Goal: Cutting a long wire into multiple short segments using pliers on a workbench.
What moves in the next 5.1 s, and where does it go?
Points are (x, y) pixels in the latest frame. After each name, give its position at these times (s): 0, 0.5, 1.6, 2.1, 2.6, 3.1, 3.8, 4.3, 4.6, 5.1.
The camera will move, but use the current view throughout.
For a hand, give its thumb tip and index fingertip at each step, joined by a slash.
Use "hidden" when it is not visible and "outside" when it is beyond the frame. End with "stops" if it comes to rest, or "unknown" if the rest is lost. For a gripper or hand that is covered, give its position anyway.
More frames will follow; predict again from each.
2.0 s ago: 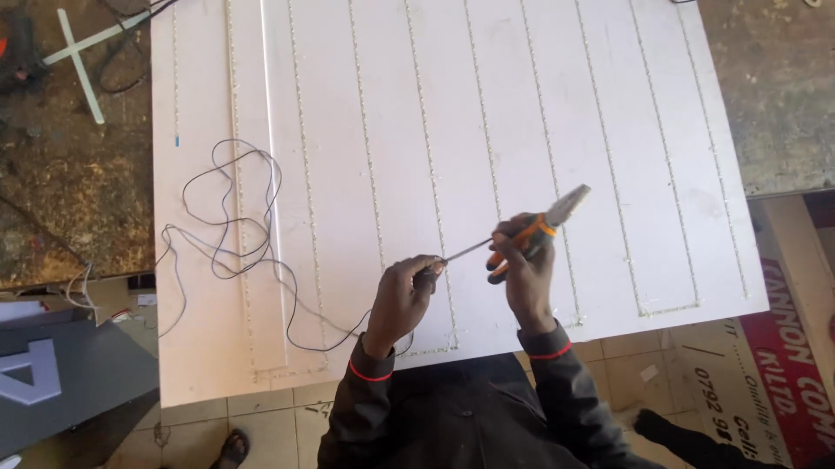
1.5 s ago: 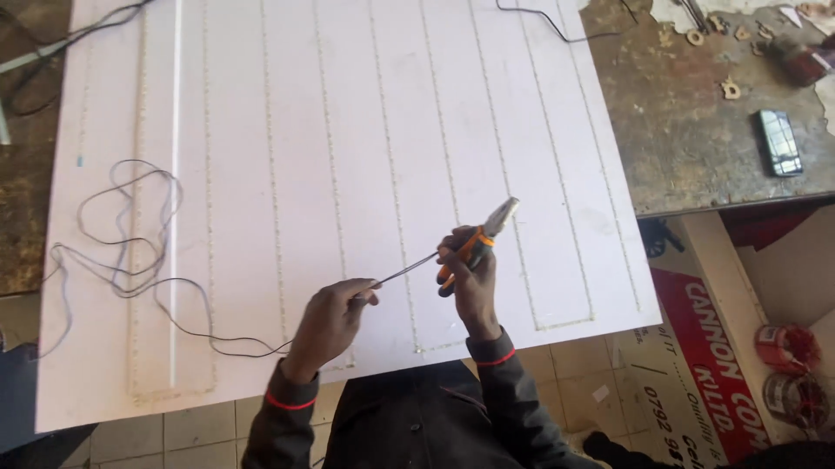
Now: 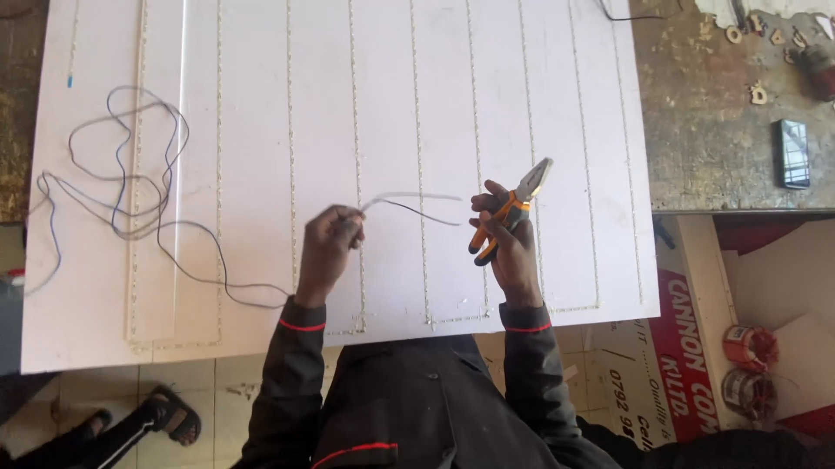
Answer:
orange and black pliers: (517, 203) (436, 224) (384, 218) (380, 221) (366, 221) (367, 215) (370, 218) (375, 219) (365, 223) (374, 227)
left hand: (355, 219)/(364, 219) (331, 219)/(337, 216) (367, 222)/(370, 217) (362, 223)/(367, 227) (345, 224)/(347, 229) (342, 218)/(346, 218) (341, 222)/(347, 220) (350, 224)/(361, 230) (351, 226)/(359, 235) (362, 231)/(365, 243)
right hand: (481, 213)/(489, 183) (424, 241)/(419, 225) (375, 230)/(377, 209) (387, 246)/(382, 207) (377, 247)/(369, 207) (364, 239)/(363, 219) (375, 234)/(378, 221) (382, 236)/(382, 219) (374, 236)/(368, 204) (374, 234)/(375, 197)

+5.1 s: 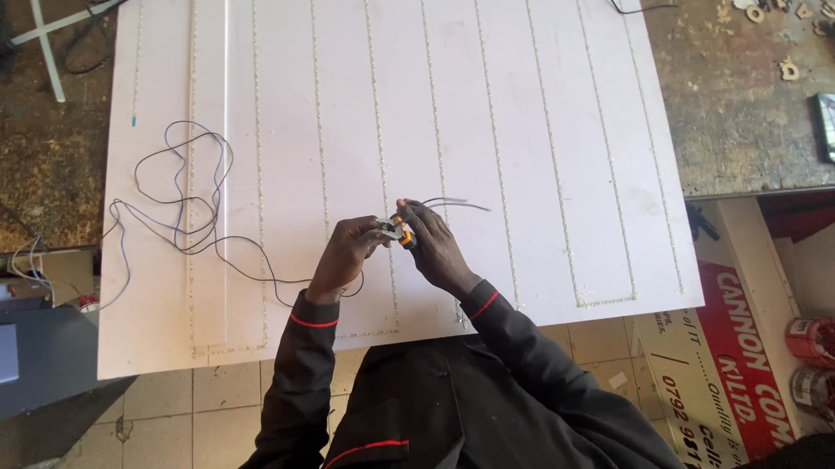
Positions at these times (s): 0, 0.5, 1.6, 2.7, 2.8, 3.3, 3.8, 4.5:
orange and black pliers: (401, 231) (406, 232) (444, 207) (429, 226) (430, 227) (470, 197) (479, 185) (466, 181)
short curved wire segment: hidden hidden (467, 148) (455, 183) stops
short straight wire segment: hidden hidden (472, 158) (461, 186) stops
left hand: (389, 233)/(392, 244) (390, 233)/(394, 243) (379, 217)/(390, 222) (410, 255)/(412, 210) (411, 254)/(416, 213) (390, 241)/(398, 239) (379, 241)/(390, 240) (368, 230)/(373, 234)
right hand: (400, 237)/(399, 202) (402, 243)/(400, 209) (443, 226)/(447, 205) (412, 253)/(413, 218) (414, 251)/(414, 217) (448, 216)/(455, 189) (454, 201)/(468, 174) (452, 193)/(456, 172)

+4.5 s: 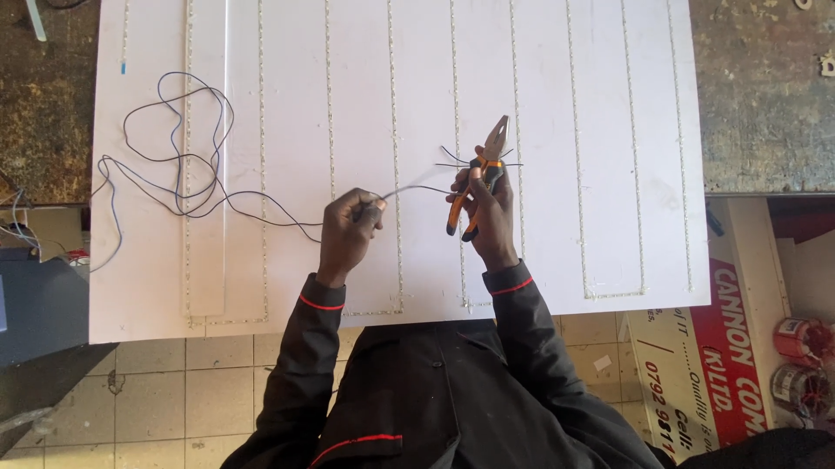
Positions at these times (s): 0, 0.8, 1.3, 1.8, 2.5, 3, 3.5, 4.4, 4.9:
orange and black pliers: (488, 163) (399, 201) (386, 202) (395, 207) (416, 197) (408, 206) (401, 214) (404, 211) (407, 210)
left hand: (380, 208)/(385, 213) (358, 183)/(366, 187) (365, 201)/(370, 208) (376, 207)/(380, 212) (400, 192)/(406, 194) (388, 204)/(394, 213) (386, 214)/(382, 215) (388, 208)/(393, 213) (390, 206)/(396, 209)
right hand: (473, 175)/(477, 152) (400, 225)/(396, 179) (387, 226)/(388, 187) (390, 227)/(390, 201) (416, 216)/(417, 203) (411, 210)/(404, 194) (406, 217)/(399, 185) (402, 230)/(401, 195) (397, 228)/(401, 192)

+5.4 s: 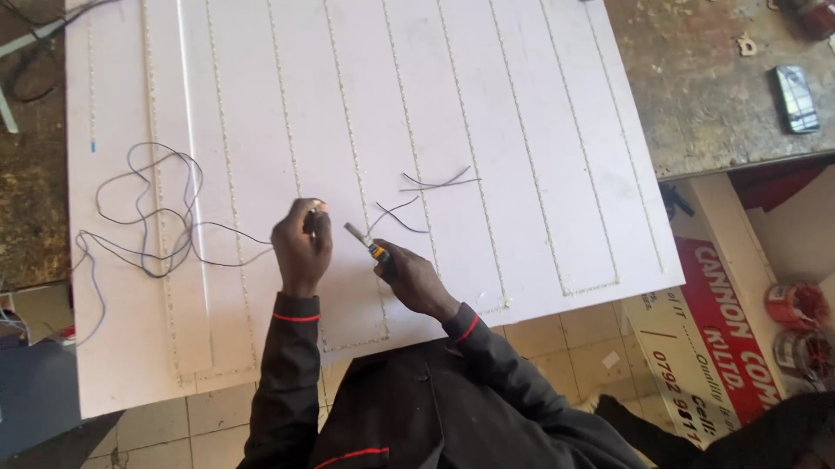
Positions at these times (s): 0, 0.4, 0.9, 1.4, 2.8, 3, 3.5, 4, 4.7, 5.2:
orange and black pliers: (373, 248) (395, 235) (391, 244) (398, 276) (444, 220) (447, 217) (459, 212) (442, 200) (376, 236) (361, 243)
short curved wire segment: (391, 210) (391, 210) (391, 210) (369, 221) (379, 191) stops
left hand: (318, 211)/(324, 211) (349, 229)/(356, 230) (353, 227)/(360, 228) (380, 211)/(383, 215) (370, 256)/(374, 255) (361, 254)/(366, 250) (345, 249)/(352, 245) (322, 229)/(329, 229) (344, 217)/(350, 222) (341, 245)/(346, 247)
right hand: (377, 271)/(376, 241) (400, 263)/(399, 216) (402, 267)/(387, 230) (423, 291)/(390, 260) (414, 233)/(425, 211) (419, 226)/(431, 208) (431, 218)/(444, 200) (431, 203)/(428, 183) (374, 254)/(373, 214) (363, 269)/(362, 221)

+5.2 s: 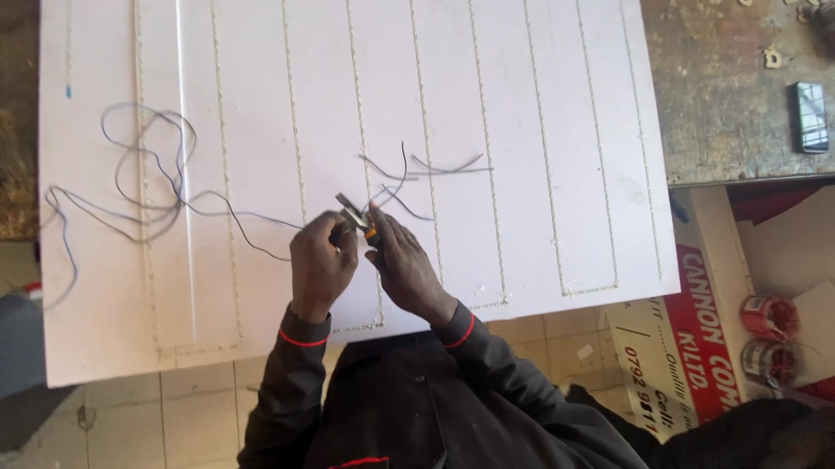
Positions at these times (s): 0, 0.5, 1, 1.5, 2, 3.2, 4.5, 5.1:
orange and black pliers: (365, 227) (370, 222) (373, 218) (377, 223) (361, 209) (346, 230) (410, 139) (434, 190)
long blue and black wire pair: (167, 214) (166, 214) (164, 214) (167, 213) (184, 209) (162, 220) (163, 217) (167, 215)
left hand: (344, 227)/(349, 230) (347, 217)/(354, 220) (351, 215)/(358, 216) (364, 221)/(370, 228) (347, 207)/(353, 214) (329, 230)/(330, 232) (326, 227)/(336, 228) (341, 247)/(347, 258)
right hand: (365, 254)/(369, 203) (366, 247)/(370, 212) (374, 239)/(376, 205) (368, 240)/(378, 203) (359, 225)/(362, 215) (348, 247)/(338, 203) (413, 164)/(403, 133) (412, 218)/(412, 188)

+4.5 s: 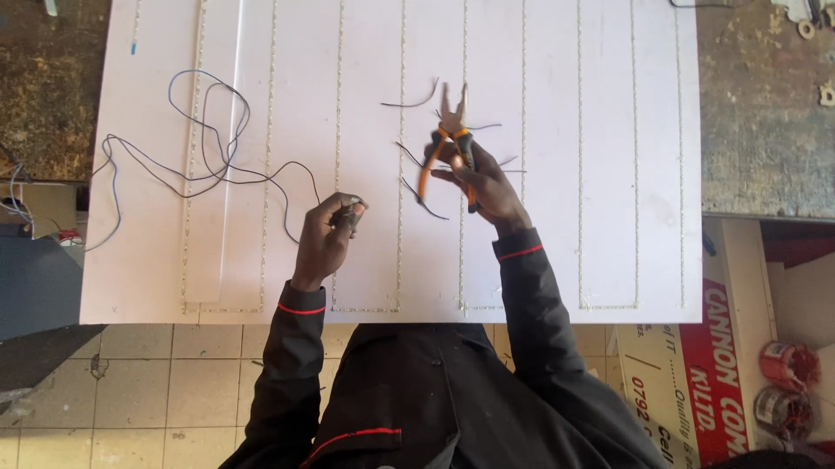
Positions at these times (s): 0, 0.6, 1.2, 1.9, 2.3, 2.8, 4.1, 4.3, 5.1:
orange and black pliers: (451, 133) (468, 186) (426, 225) (488, 201) (505, 183) (494, 178) (401, 206) (402, 205) (400, 188)
long blue and black wire pair: (211, 176) (215, 175) (223, 176) (220, 176) (221, 176) (231, 169) (233, 152) (235, 149) (240, 151)
left hand: (359, 208)/(368, 210) (371, 230)/(375, 241) (390, 253)/(405, 255) (385, 242)/(394, 250) (367, 229)/(382, 233) (357, 200)/(369, 206) (391, 205)/(392, 207) (390, 202)/(390, 207) (389, 187)/(390, 192)
right hand: (452, 158)/(444, 127) (443, 211)/(446, 181) (408, 254)/(408, 223) (456, 215)/(470, 191) (471, 198)/(487, 172) (469, 188)/(474, 166) (387, 227)/(393, 191) (388, 225)/(390, 196) (389, 207)/(392, 203)

